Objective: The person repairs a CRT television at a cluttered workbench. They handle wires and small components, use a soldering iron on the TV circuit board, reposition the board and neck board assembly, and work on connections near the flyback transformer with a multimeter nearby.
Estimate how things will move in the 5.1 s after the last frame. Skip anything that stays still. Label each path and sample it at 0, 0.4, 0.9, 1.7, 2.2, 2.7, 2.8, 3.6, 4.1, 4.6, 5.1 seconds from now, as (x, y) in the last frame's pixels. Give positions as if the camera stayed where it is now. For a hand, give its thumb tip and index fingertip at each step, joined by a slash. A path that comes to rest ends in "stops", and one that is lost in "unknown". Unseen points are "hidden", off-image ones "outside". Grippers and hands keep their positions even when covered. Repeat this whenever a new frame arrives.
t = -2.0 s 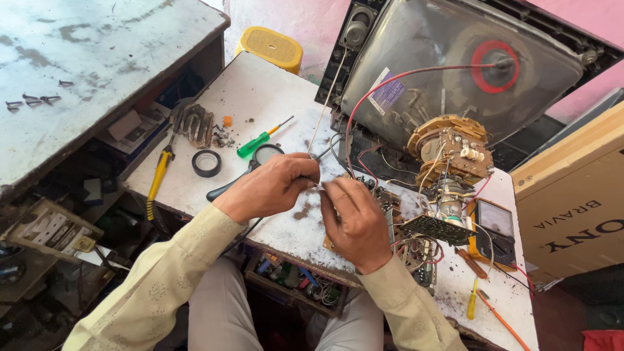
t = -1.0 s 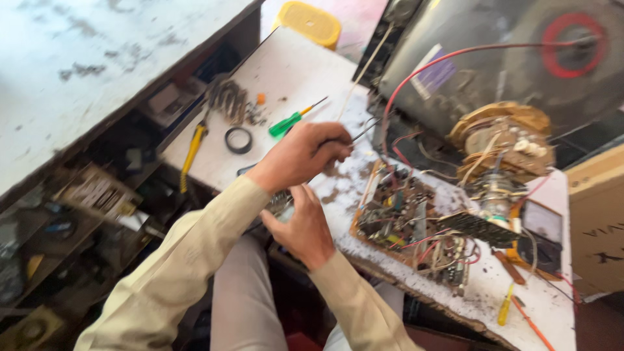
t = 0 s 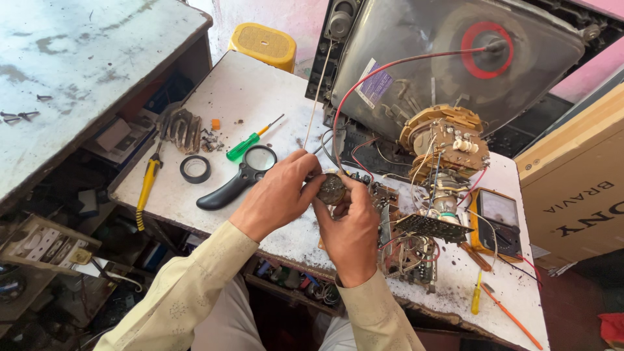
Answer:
yellow soldering iron: (150, 174) (150, 174) (150, 174) (150, 174) (150, 174) (150, 174) (150, 174) (150, 174) (150, 174) (150, 192) (321, 228)
small round flux tin: (331, 189) (329, 188) (330, 188) (332, 186) (331, 188) (330, 188) (330, 189) (248, 211) (239, 209) stops
thin white speaker wire: (315, 109) (313, 107) (314, 106) (317, 106) (316, 103) (317, 102) (317, 102) (297, 97) (308, 96) (298, 77) (289, 77)
left hand: (322, 179)/(314, 175) (317, 175)/(309, 171) (319, 175)/(310, 172) (315, 176)/(310, 176) (321, 175)/(316, 175) (323, 174)/(318, 176) (325, 175)/(320, 177) (300, 150)/(297, 153) (337, 157)/(328, 151) (308, 118)/(305, 123) (297, 111)/(298, 115)
right hand: (315, 197)/(339, 176) (312, 200)/(338, 177) (311, 197)/(339, 177) (313, 196)/(339, 176) (313, 199)/(340, 177) (314, 199)/(339, 178) (312, 198)/(339, 179) (238, 224)/(258, 202) (188, 242)/(177, 214) (137, 225)/(135, 208) (348, 226)/(322, 221)

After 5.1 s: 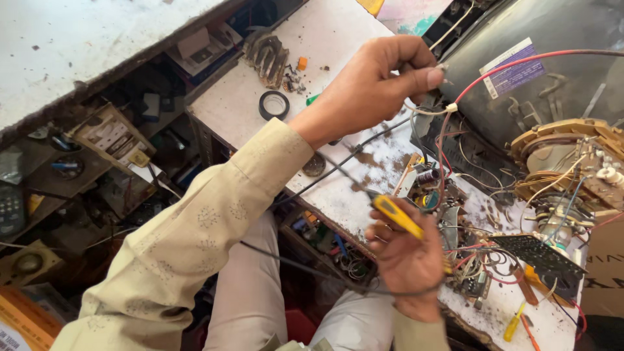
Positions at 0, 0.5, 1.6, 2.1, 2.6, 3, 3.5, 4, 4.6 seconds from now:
yellow soldering iron: (392, 210) (379, 224) (392, 223) (445, 265) (436, 267) stops
thin white speaker wire: (449, 31) (432, 36) (430, 39) (425, 73) (429, 72) (428, 73) (429, 71) stops
left hand: (440, 77)/(432, 81) (416, 81)/(409, 86) (405, 88)/(400, 93) (383, 147)/(382, 148) (389, 151)/(385, 153) stops
right hand: (426, 219)/(394, 203) (369, 224)/(367, 210) (383, 225)/(382, 210) (437, 266)/(452, 248) (419, 259)/(436, 242) (417, 257)/(432, 240) (417, 256)/(431, 238) (420, 257)/(434, 240) (424, 256)/(439, 239)

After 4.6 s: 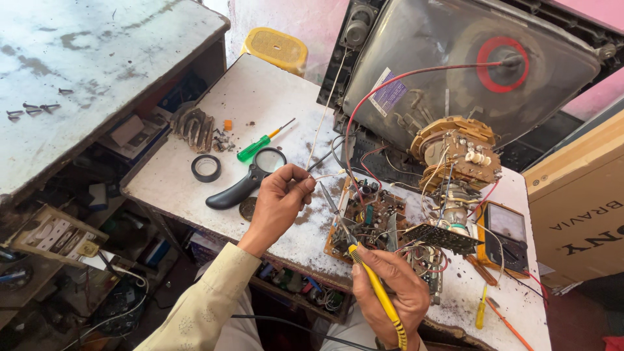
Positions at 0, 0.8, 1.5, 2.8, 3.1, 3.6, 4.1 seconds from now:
yellow soldering iron: (368, 272) (366, 271) (365, 270) (364, 270) (364, 270) (364, 269) (354, 291)
right hand: (359, 267)/(364, 248) (358, 267)/(364, 248) (358, 267)/(361, 247) (356, 266)/(360, 246) (356, 266)/(360, 246) (356, 265)/(360, 245) (348, 296)/(355, 277)

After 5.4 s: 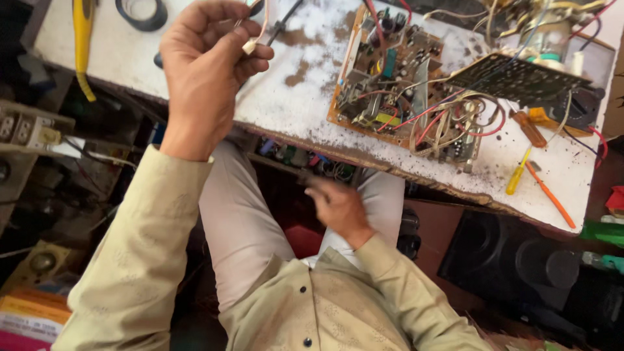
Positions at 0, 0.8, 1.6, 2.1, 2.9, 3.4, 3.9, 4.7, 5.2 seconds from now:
black electrical tape roll: (141, 9) (141, 9) (143, 8) (230, 148) (245, 155) (249, 163) (250, 165) (259, 166) (257, 162)
thin white speaker wire: (264, 20) hidden outside stops
left hand: (238, 26)/(241, 11) (318, 259)/(315, 216) (141, 32)/(140, 9) (235, 152)/(235, 142) (263, 179)/(252, 171) (267, 184)/(256, 176) (270, 185)/(258, 179) (269, 191)/(266, 184) (275, 184)/(263, 178)
right hand: (311, 191)/(309, 183) (291, 165)/(214, 198) (300, 180)/(297, 171) (249, 144)/(220, 115) (258, 168)/(257, 157) (271, 169)/(272, 166) (272, 178)/(274, 169) (288, 175)/(289, 166) (286, 171)/(285, 158)

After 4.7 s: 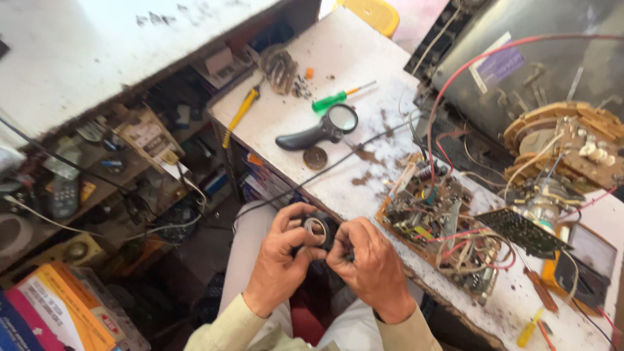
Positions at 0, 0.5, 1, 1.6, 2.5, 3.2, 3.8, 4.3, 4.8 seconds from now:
black electrical tape roll: (318, 230) (320, 226) (324, 230) (322, 225) (323, 232) (329, 243) (305, 252) (289, 253) (195, 216)
short strip of black tape: hidden hidden hidden hidden hidden hidden hidden (319, 238) (231, 174)
left hand: (317, 252)/(319, 245) (325, 248)/(320, 239) (323, 250)/(324, 246) (326, 248)/(323, 241) (327, 249)/(323, 246) (327, 262)/(323, 272) (320, 265)/(295, 268) (297, 261)/(299, 268) (213, 209)/(212, 212)
right hand: (337, 244)/(344, 236) (340, 239)/(344, 229) (342, 244)/(348, 238) (342, 240)/(346, 231) (341, 253)/(344, 250) (356, 237)/(352, 216) (326, 242)/(327, 240) (302, 251)/(313, 237) (212, 191)/(228, 182)

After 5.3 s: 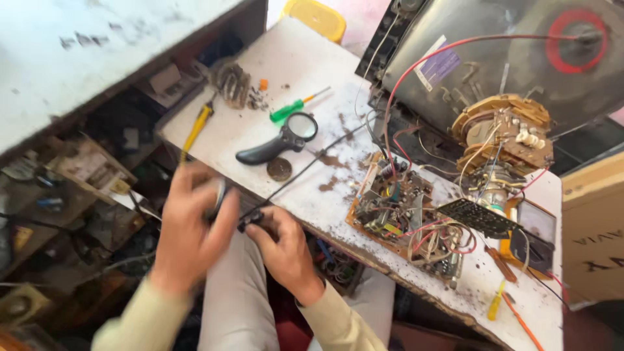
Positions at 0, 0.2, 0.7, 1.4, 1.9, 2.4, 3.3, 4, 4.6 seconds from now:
black electrical tape roll: (216, 199) (240, 121) stops
thin white speaker wire: (363, 78) (363, 78) (363, 78) (379, 76) (361, 92) (345, 87) (346, 85) (343, 84) (345, 53)
short strip of black tape: (251, 219) (288, 259) (338, 295) (341, 309) (355, 204) (331, 138) (326, 145) (324, 149) (321, 78)
left hand: (233, 200)/(221, 200) (251, 136)/(240, 131) (354, 151)/(345, 154) (381, 156)/(366, 156) (317, 163)/(315, 160) (301, 156)/(303, 157) (296, 152)/(298, 151) (295, 149)/(294, 151) (281, 131)/(279, 129)
right hand: (248, 229)/(253, 220) (285, 270)/(281, 257) (337, 304)/(335, 298) (343, 318)/(342, 314) (348, 237)/(361, 209) (315, 152)/(331, 139) (313, 154)/(326, 142) (310, 157)/(325, 148) (301, 126)/(304, 95)

